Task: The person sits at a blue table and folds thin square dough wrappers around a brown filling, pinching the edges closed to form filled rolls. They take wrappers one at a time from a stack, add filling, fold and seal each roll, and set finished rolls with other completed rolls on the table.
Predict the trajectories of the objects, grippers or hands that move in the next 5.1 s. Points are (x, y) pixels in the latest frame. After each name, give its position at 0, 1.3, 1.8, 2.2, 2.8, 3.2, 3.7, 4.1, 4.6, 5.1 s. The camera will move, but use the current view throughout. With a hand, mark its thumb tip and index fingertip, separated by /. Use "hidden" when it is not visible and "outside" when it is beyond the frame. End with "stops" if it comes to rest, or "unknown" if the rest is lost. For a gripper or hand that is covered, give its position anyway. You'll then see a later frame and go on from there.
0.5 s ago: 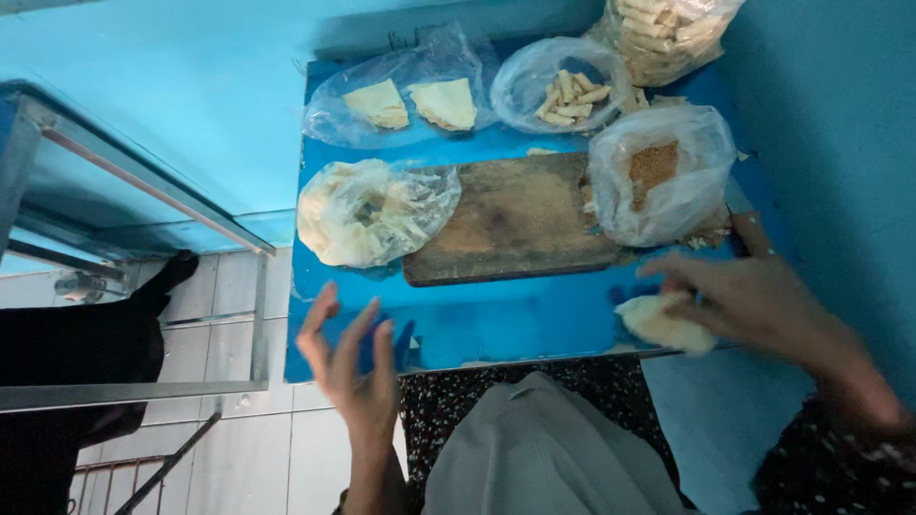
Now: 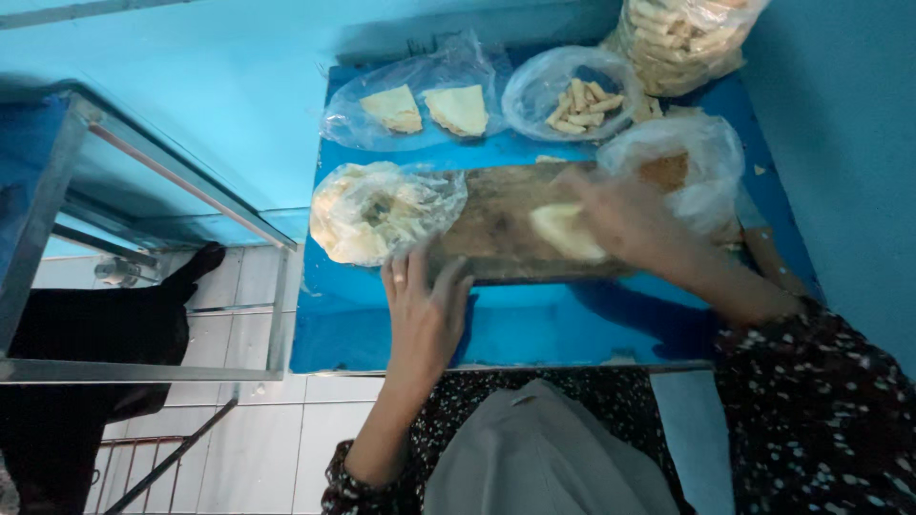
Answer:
stack of pale dough wrappers: (568, 230) (489, 246) (487, 253) (466, 256) (455, 252) (477, 267) (463, 264) (452, 265) stops
thin single dough wrapper: hidden hidden hidden (523, 171) (490, 199) stops
thin single dough wrapper: hidden hidden hidden hidden hidden (465, 244) (489, 216) (487, 210) (484, 214) (492, 208)
left hand: (468, 280)/(460, 258) (476, 258)/(478, 245) (484, 265)/(481, 242) (459, 271)/(449, 251) (446, 270)/(438, 250) (469, 277)/(463, 259) (457, 277)/(448, 259) (445, 277)/(435, 261) stops
right hand: (563, 213)/(553, 177) (513, 265)/(498, 223) (511, 248)/(496, 223) (540, 169)/(537, 142) (508, 226)/(499, 194) (489, 245)/(486, 231) (511, 214)/(503, 190) (510, 219)/(500, 202) (500, 225)/(493, 202) (513, 187)/(511, 174)

